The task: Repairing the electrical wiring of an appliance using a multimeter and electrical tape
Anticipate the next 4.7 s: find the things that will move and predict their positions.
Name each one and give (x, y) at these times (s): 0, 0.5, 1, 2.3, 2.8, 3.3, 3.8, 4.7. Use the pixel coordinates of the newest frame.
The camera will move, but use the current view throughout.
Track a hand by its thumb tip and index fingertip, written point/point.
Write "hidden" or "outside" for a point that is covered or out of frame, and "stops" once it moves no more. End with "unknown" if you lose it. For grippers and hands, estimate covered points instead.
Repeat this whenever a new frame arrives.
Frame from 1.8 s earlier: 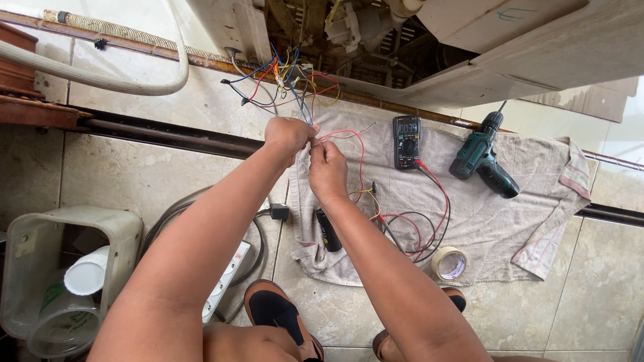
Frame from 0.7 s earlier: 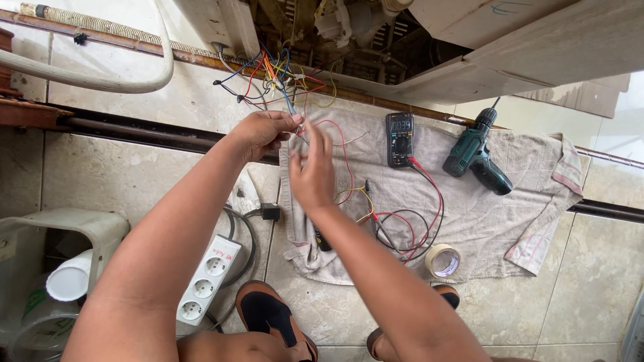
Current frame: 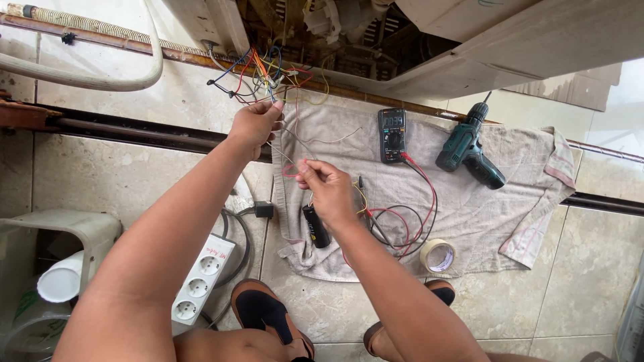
black capacitor with wire leads: (316, 226) (328, 227) (333, 231) (323, 228) stops
red multimeter probe: (373, 221) (373, 221) (373, 221) (373, 221) (373, 221) (376, 223) (366, 220) (394, 251)
black multimeter probe: (362, 191) (362, 191) (362, 191) (362, 191) (362, 191) (360, 203) (337, 190) (325, 232)
left hand: (281, 103)/(280, 107) (314, 154)/(316, 159) (293, 137)/(300, 159) (311, 160)/(315, 154) (292, 132)/(297, 127) (300, 135)/(301, 130) (326, 170)/(324, 162) (323, 207)/(324, 206)
right hand: (301, 164)/(301, 160) (319, 166)/(318, 163) (395, 133)/(387, 132) (343, 158)/(346, 153) (400, 156)/(410, 144) (374, 236)/(378, 228) (352, 224)/(350, 212) (377, 224)/(373, 218)

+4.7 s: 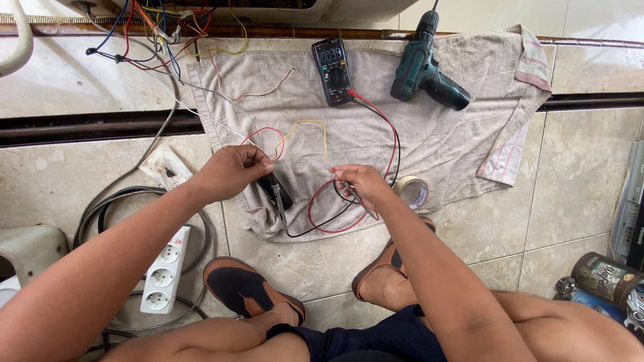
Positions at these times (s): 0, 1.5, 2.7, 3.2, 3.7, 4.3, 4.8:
red multimeter probe: (360, 199) (354, 193) (341, 185) (339, 182) (326, 178) (321, 176) (317, 173)
black multimeter probe: (278, 195) (273, 196) (272, 190) (274, 187) (272, 181) stops
left hand: (266, 169)/(268, 168) (262, 170)/(264, 169) (260, 162)/(262, 161) (263, 159)/(262, 157) (262, 151)/(261, 148) (263, 147)/(262, 143) (266, 148)/(265, 144)
right hand: (337, 175)/(333, 169) (331, 170)/(332, 167) (329, 169)/(325, 166) (329, 169)/(325, 167) (314, 162)/(309, 159) (308, 160)/(302, 157) (303, 149)/(295, 145)

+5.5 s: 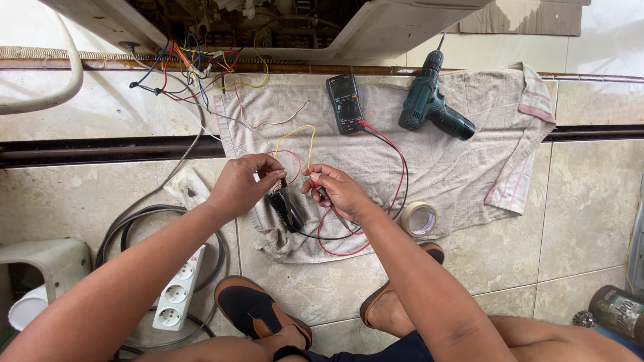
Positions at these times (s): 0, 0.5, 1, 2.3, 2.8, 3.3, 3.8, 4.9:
red multimeter probe: (326, 197) (327, 196) (328, 198) (356, 220) (352, 232) stops
black multimeter probe: (287, 199) (289, 200) (289, 201) (349, 209) (363, 222) stops
pale pinkish-white wire: (277, 123) (277, 123) (277, 123) (277, 123) (277, 123) (277, 123) (277, 123) (237, 110)
left hand: (283, 175)/(282, 171) (285, 175)/(283, 171) (285, 176)/(283, 172) (234, 128)/(232, 132) (264, 129)/(256, 110) (232, 44)/(217, 21) (141, 103)/(125, 92) (207, 97)/(206, 94)
right hand: (312, 176)/(304, 173) (312, 176)/(305, 173) (313, 176)/(306, 172) (359, 238)/(369, 239) (333, 179)/(348, 184) (350, 215)/(356, 220) (322, 142)/(313, 123) (250, 118)/(245, 108)

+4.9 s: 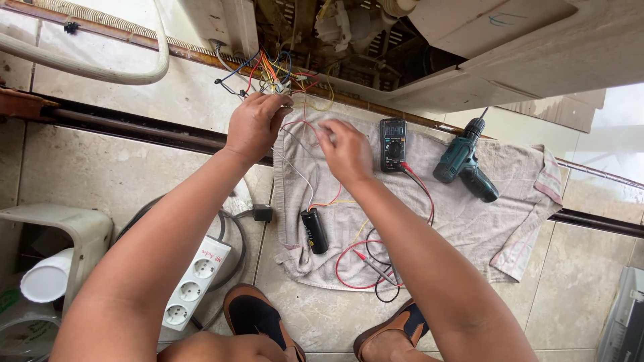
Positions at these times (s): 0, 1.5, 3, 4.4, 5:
pale pinkish-white wire: (310, 127) (337, 144) (344, 161) (348, 153) (348, 154)
left hand: (288, 108)/(289, 106) (280, 107)/(285, 103) (310, 149)/(297, 132) (269, 125)/(269, 125) (282, 135)/(281, 137)
right hand: (321, 137)/(319, 127) (375, 135)/(369, 124) (368, 212)/(368, 210) (373, 206)/(376, 211) (376, 202)/(377, 207)

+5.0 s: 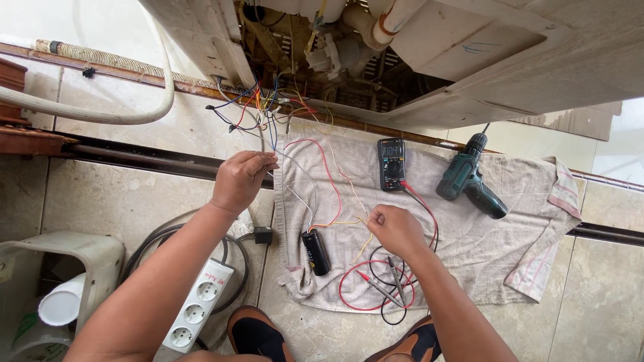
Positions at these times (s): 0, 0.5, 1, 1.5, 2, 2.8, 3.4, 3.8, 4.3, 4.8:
multicolored appliance wire bundle: (264, 105) (252, 98) (251, 98) (256, 101) (255, 99) (265, 101) (262, 103) (261, 102) stops
pale pinkish-white wire: (344, 176) (367, 155) (370, 152) (356, 162) (341, 169) (351, 169) (365, 161) (355, 167) (340, 181) hidden
left hand: (275, 162)/(274, 164) (197, 134)/(198, 134) (189, 128)/(190, 127) (269, 165)/(271, 164) (279, 164)/(277, 166) (285, 157)/(285, 158) (270, 161)/(268, 163) (275, 159)/(272, 161) (275, 161)/(273, 161) (263, 162)/(263, 161)
right hand: (371, 224)/(374, 229) (402, 222)/(405, 224) (421, 214)/(418, 222) (394, 221)/(403, 225) (378, 215)/(381, 220) (380, 221)/(380, 227) (402, 210)/(401, 214) (388, 211)/(388, 212) (361, 210)/(363, 207) (288, 128)/(286, 109)

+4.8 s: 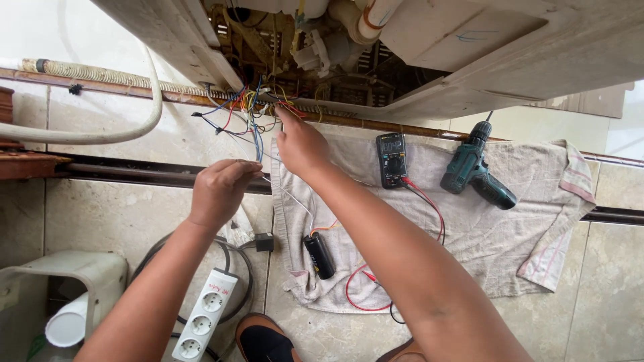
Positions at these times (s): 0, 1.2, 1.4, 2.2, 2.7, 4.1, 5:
multicolored appliance wire bundle: (248, 107) (258, 107) (258, 104) (261, 105) (260, 107) stops
pale pinkish-white wire: hidden (329, 166) (327, 167) (343, 170) stops
left hand: (258, 171)/(258, 171) (271, 143)/(272, 139) (268, 136)/(271, 121) (282, 135)/(279, 128) (275, 147)/(279, 129) (253, 157)/(249, 129) (256, 171)/(240, 161)
right hand: (283, 134)/(279, 113) (349, 173)/(346, 166) (349, 189)/(346, 179) (372, 217)/(369, 210) (382, 260)/(381, 249) (352, 287)/(348, 281) (466, 311)/(463, 305)

